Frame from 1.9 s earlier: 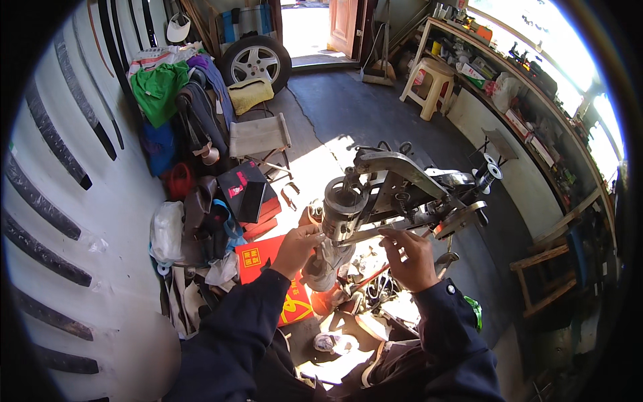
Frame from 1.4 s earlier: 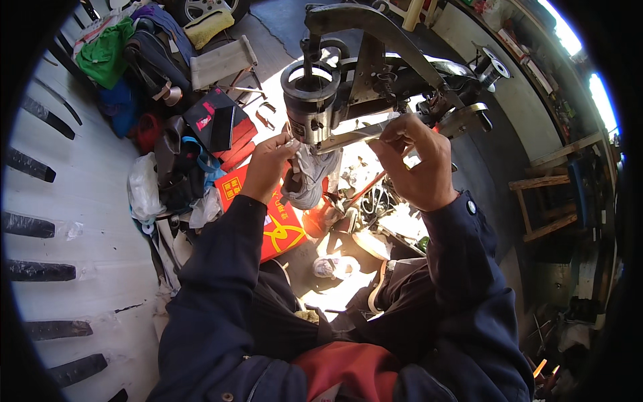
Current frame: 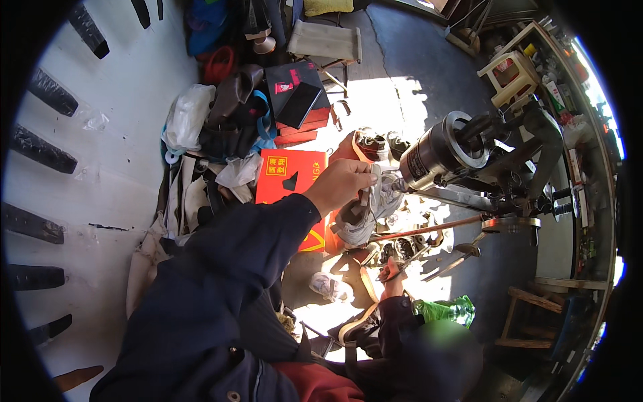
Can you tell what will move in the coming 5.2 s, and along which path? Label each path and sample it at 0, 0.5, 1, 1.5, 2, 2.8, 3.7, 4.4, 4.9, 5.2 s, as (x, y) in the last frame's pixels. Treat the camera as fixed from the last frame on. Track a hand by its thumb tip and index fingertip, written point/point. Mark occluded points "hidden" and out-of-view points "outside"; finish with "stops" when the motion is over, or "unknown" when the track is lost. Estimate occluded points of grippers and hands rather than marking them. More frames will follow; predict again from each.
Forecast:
large black-handled scissors: (400, 268) (392, 259) (384, 247) (389, 243) (386, 246) (501, 230) (478, 262) (387, 243) stops
left hand: (373, 176)/(372, 187) (376, 179)/(378, 189) (377, 181)/(382, 190) (382, 179)/(388, 188) (379, 177)/(385, 186) (378, 177)/(381, 187) stops
right hand: (391, 257)/(390, 263) (423, 265)/(377, 291) (414, 245)/(372, 273) (419, 245)/(377, 272) (416, 252)/(371, 276) (469, 225)/(485, 219) (451, 255)/(455, 245) (412, 240)/(375, 273) stops

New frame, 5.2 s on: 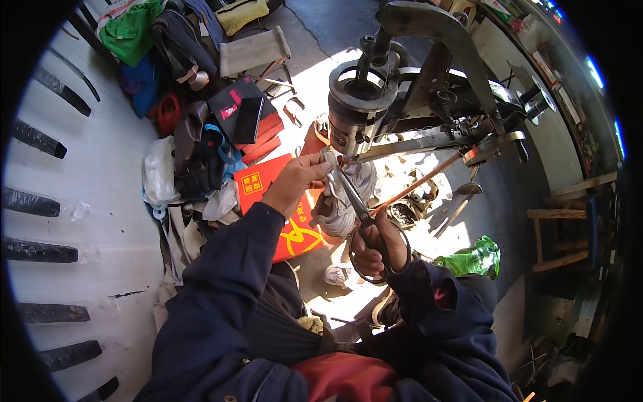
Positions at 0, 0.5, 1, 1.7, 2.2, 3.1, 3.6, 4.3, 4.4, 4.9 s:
grey and white sneaker: (342, 199) (333, 190) (332, 189) (328, 195) (333, 240) (366, 310) (356, 305) (358, 320) stops
large black-handled scissors: (364, 216) (361, 217) (360, 220) (371, 218) (389, 234) (397, 298) (401, 301) (378, 320) stops
left hand: (327, 162)/(337, 166) (320, 161)/(329, 159) (317, 165)/(326, 161) (313, 170)/(323, 171) (320, 229)/(324, 236) (355, 299)/(359, 298) (338, 297)/(342, 288) (354, 300)/(351, 302) stops
right hand: (387, 204)/(361, 251) (373, 224)/(358, 249) (353, 227)/(353, 243) (370, 227)/(359, 246) (363, 254)/(366, 245) (371, 309)/(380, 303) (383, 321)/(391, 312) (367, 340)/(376, 327) (367, 338)/(375, 327) (365, 333)/(375, 325)

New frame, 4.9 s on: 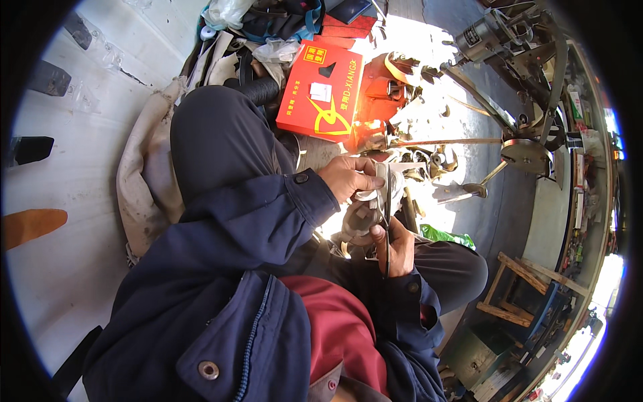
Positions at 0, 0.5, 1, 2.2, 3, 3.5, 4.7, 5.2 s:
grey and white sneaker: (370, 205) (370, 205) (372, 205) (373, 208) (380, 207) (489, 265) (476, 276) (458, 234)
large black-handled scissors: (388, 216) (386, 217) (388, 217) (387, 215) (384, 215) (480, 276) (472, 290) (447, 252)
left hand: (381, 180)/(378, 180) (383, 181)/(378, 183) (383, 180)/(378, 183) (383, 183)/(379, 186) (381, 188)/(380, 193) (504, 259)/(498, 261) (493, 265)/(489, 267) (470, 225)/(465, 228)
right hand: (372, 225)/(373, 229) (372, 224)/(374, 224) (372, 224)/(374, 220) (372, 222)/(374, 224) (370, 223)/(375, 222) (476, 269)/(469, 269) (469, 295)/(454, 287) (443, 258)/(427, 249)

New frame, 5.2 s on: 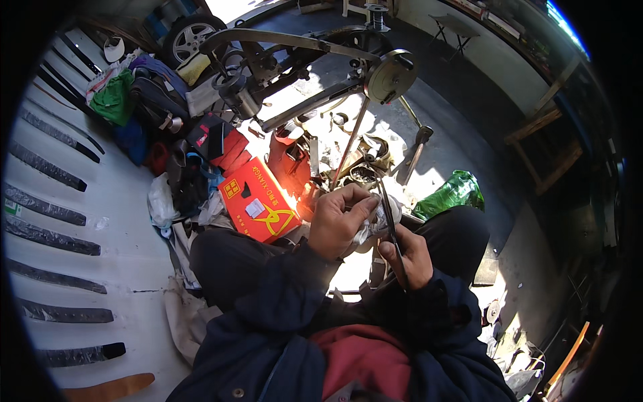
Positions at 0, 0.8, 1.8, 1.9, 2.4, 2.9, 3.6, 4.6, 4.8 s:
grey and white sneaker: (374, 216) (377, 211) (373, 228) (372, 229) (369, 234) (364, 239) (357, 239) (357, 241) (361, 238)
large black-handled scissors: (392, 231) (391, 227) (391, 241) (390, 242) (391, 243) (390, 247) (391, 246) (393, 249) (415, 235)
left hand: (374, 199)/(376, 205) (376, 206)/(380, 206) (371, 216)/(376, 217) (370, 217)/(375, 218) (367, 218)/(370, 219) (365, 223)/(369, 221) (363, 225)/(362, 203) stops
right hand: (380, 244)/(383, 243) (377, 242)/(380, 237) (377, 254)/(381, 250) (377, 256)/(386, 257) (378, 261)/(391, 262) (379, 265)/(389, 263) (386, 268)/(396, 267) (385, 271)/(399, 268) (398, 251)/(408, 257)

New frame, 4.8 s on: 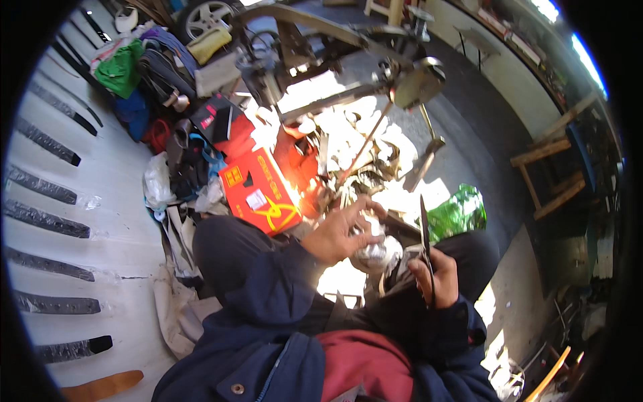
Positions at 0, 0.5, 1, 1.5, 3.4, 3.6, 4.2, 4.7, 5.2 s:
grey and white sneaker: (374, 247) (379, 272) (367, 250) (364, 230) (338, 226) (345, 225) (328, 211) (335, 209) (339, 210)
large black-handled scissors: (426, 249) (419, 232) (423, 234) (422, 240) (404, 244) (403, 241) (381, 279) (372, 273) (374, 273)
left hand: (378, 240)/(380, 216) (387, 249)/(386, 250) (339, 204)/(342, 212) (371, 252)/(385, 264) (354, 242)/(356, 244) (355, 242)/(358, 242) (341, 231)/(342, 223) stops
right hand: (409, 263)/(415, 270) (389, 254)/(397, 247) (392, 253)/(403, 244) (395, 253)/(402, 246) (383, 255)/(389, 247) (383, 251)/(388, 247) (369, 288)/(380, 293) (364, 294)/(387, 288) (363, 294)/(388, 287)

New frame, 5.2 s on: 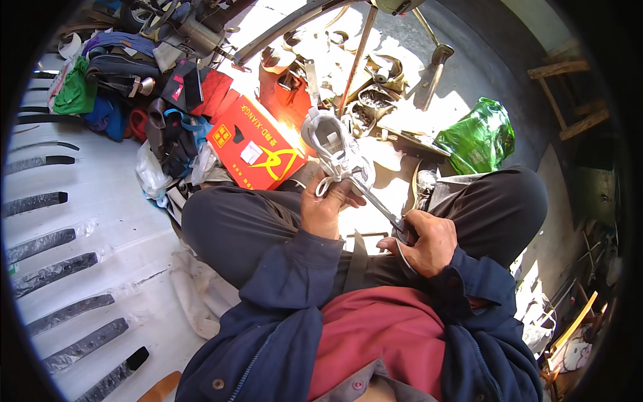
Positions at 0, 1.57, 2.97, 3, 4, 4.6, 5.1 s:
grey and white sneaker: (337, 149) (347, 152) (353, 155) (353, 155) (361, 158) stops
left hand: (348, 179)/(348, 166) (352, 180)/(357, 173) (356, 192)/(356, 176) (356, 192)/(357, 177) (367, 201)/(369, 185) stops

